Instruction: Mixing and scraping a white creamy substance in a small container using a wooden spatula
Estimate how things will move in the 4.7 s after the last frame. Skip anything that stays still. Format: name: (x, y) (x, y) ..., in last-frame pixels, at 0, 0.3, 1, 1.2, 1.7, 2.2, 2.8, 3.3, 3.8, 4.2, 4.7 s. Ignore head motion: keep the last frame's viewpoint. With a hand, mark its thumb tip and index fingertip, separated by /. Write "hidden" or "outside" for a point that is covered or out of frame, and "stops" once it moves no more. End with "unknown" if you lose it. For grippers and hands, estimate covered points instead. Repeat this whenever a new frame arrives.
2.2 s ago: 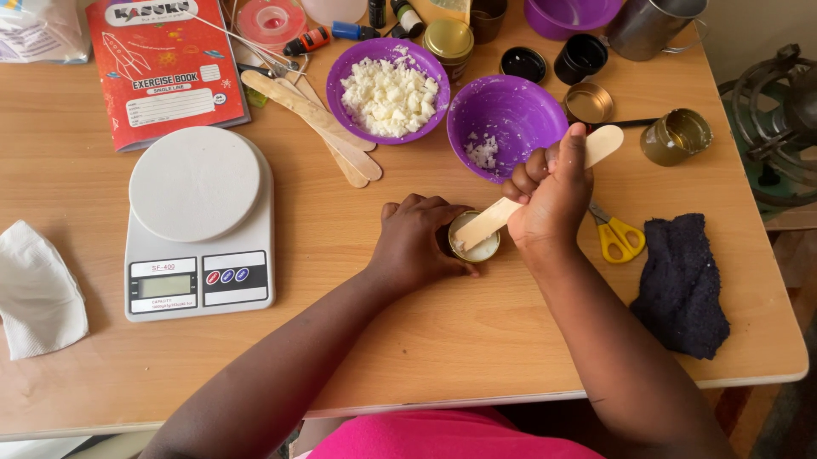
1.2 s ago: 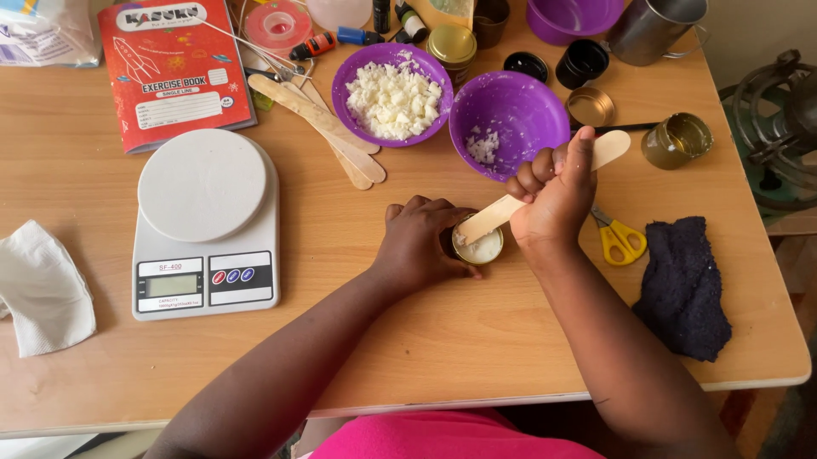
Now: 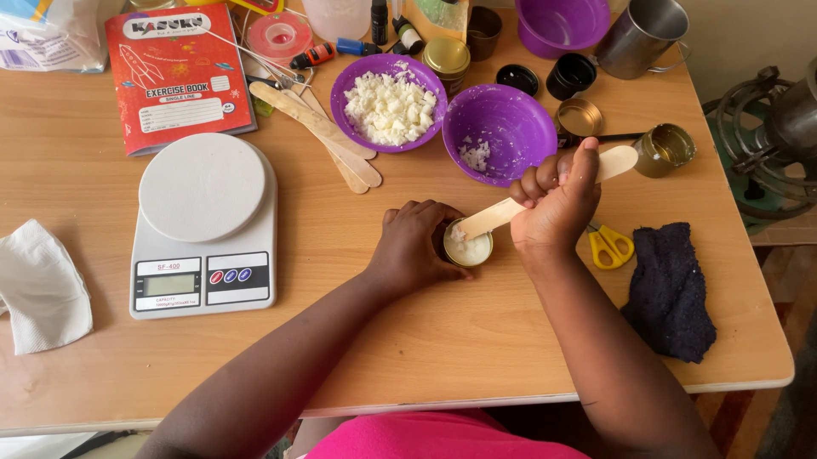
right hand: (593, 137)/(566, 179) (570, 130)/(552, 176) (583, 133)/(562, 178) (578, 133)/(559, 179) (571, 131)/(555, 177) (572, 140)/(555, 187) (573, 148)/(565, 194) (547, 173)/(554, 218) (596, 138)/(572, 185) (587, 138)/(565, 186) (571, 136)/(558, 182)

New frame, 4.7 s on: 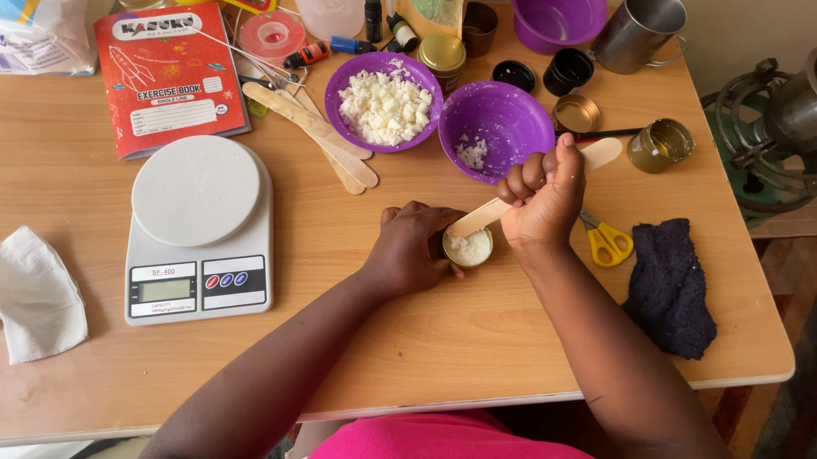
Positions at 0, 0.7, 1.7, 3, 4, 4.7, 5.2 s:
wooden spatula: (535, 189) (553, 198) (540, 188) (534, 188) (548, 166) (562, 158) (574, 168)
small gold tin of white cream: (467, 244) (462, 244) (459, 243) (462, 245) (466, 106) (489, 94) (491, 99)
left hand: (467, 279)/(468, 217) (468, 287)/(458, 220) (464, 288)/(460, 219) (461, 286)/(464, 217) (467, 132)/(478, 64) (468, 102)/(510, 62) (480, 100)/(517, 74)
right hand: (568, 133)/(556, 180) (585, 148)/(562, 197) (575, 136)/(556, 182) (571, 134)/(555, 181) (560, 158)/(529, 143) (565, 150)/(544, 156) (577, 156)/(558, 164)

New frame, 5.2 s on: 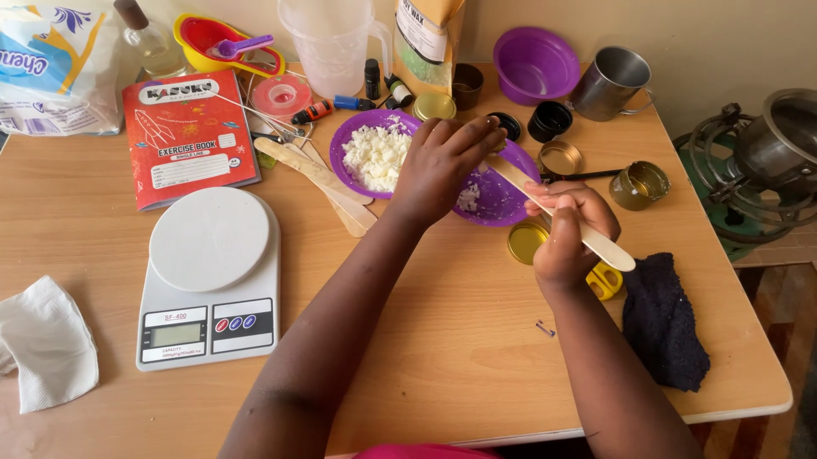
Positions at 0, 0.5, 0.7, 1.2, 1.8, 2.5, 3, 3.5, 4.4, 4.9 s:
wooden spatula: (558, 210) (560, 209) (563, 204) (567, 209) (561, 204) (568, 206) (578, 208) (589, 192) (569, 189) (579, 198)
small gold tin of white cream: (480, 150) (483, 154) (485, 151) (478, 136) (464, 129) (492, 156) (490, 158) (486, 150) (481, 145) (473, 143)
left hand: (470, 151)/(501, 129) (484, 153)/(507, 135) (485, 151)/(508, 134) (472, 139)/(496, 119) (447, 136)/(470, 95) (482, 178)/(513, 135) (478, 180)/(507, 144) (464, 162)/(497, 122) (464, 157)/(488, 118) (458, 161)/(476, 116)
right hand: (560, 200)/(543, 207) (567, 189)/(541, 202) (570, 181)/(543, 194) (578, 189)/(552, 206) (581, 188)/(545, 194) (599, 183)/(557, 194) (616, 188)/(573, 199) (610, 180)/(591, 185) (576, 178)/(566, 181) (600, 191)/(582, 191)

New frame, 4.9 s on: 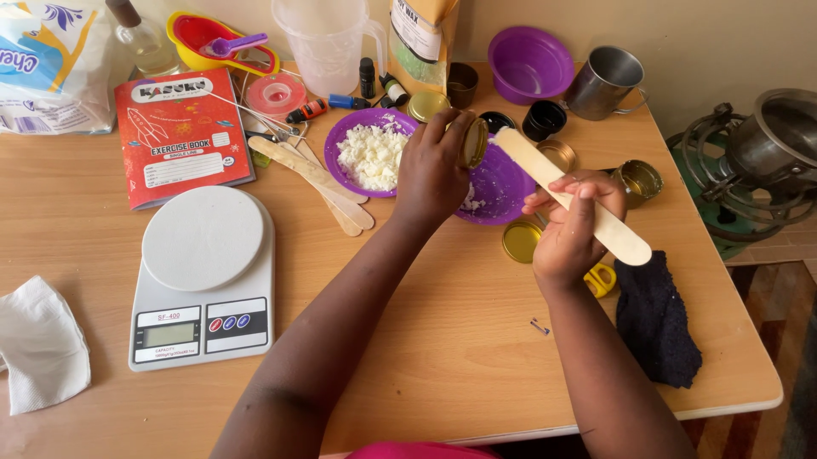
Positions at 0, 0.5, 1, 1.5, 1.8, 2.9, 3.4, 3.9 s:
wooden spatula: (572, 195) (575, 189) (567, 183) (560, 197) (576, 214) (532, 213) (544, 219) (511, 225)
small gold tin of white cream: (467, 142) (464, 135) (461, 130) (440, 224) (450, 241) (462, 267) (465, 271) (464, 273)
left hand: (453, 159)/(470, 114) (463, 148)/(454, 104) (485, 152)/(442, 107) (461, 248)/(432, 199) (463, 272)/(441, 220) (468, 310)/(465, 246) (471, 312)/(470, 251) (472, 313)/(470, 253)
right hand: (593, 188)/(575, 188) (605, 178)/(586, 187) (554, 173)/(567, 172) (557, 187)/(566, 187) (602, 217)/(583, 205) (547, 180)/(517, 216) (551, 181)/(527, 226) (503, 202)/(484, 208)

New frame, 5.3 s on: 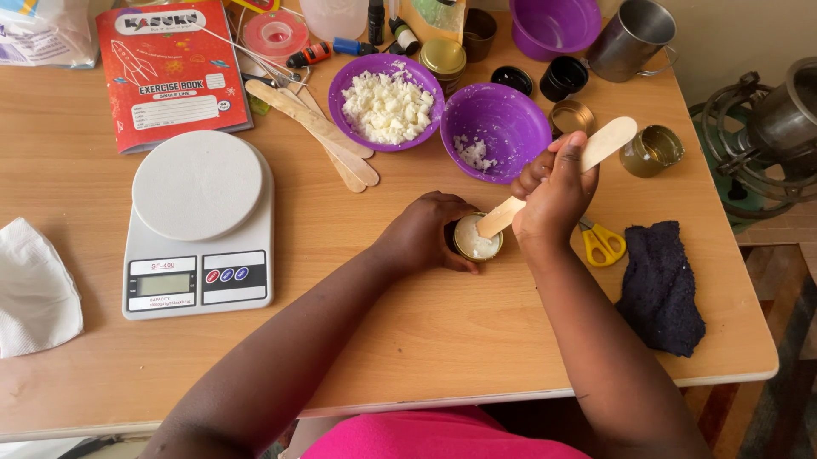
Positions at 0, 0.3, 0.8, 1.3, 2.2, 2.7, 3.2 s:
wooden spatula: (557, 177) (550, 179) (574, 177) (548, 189) (559, 173) (549, 182) (528, 167)
left hand: (484, 281)/(483, 217) (483, 282)/(483, 218) (474, 296)/(479, 212) (483, 286)/(483, 211) (481, 286)/(480, 218) (480, 288)/(478, 217) (490, 246)/(503, 199)
right hand: (581, 131)/(555, 152) (581, 133)/(554, 151) (605, 139)/(572, 150) (546, 159)/(523, 171) (573, 126)/(548, 148) (566, 140)/(570, 140) (556, 137)/(533, 130)

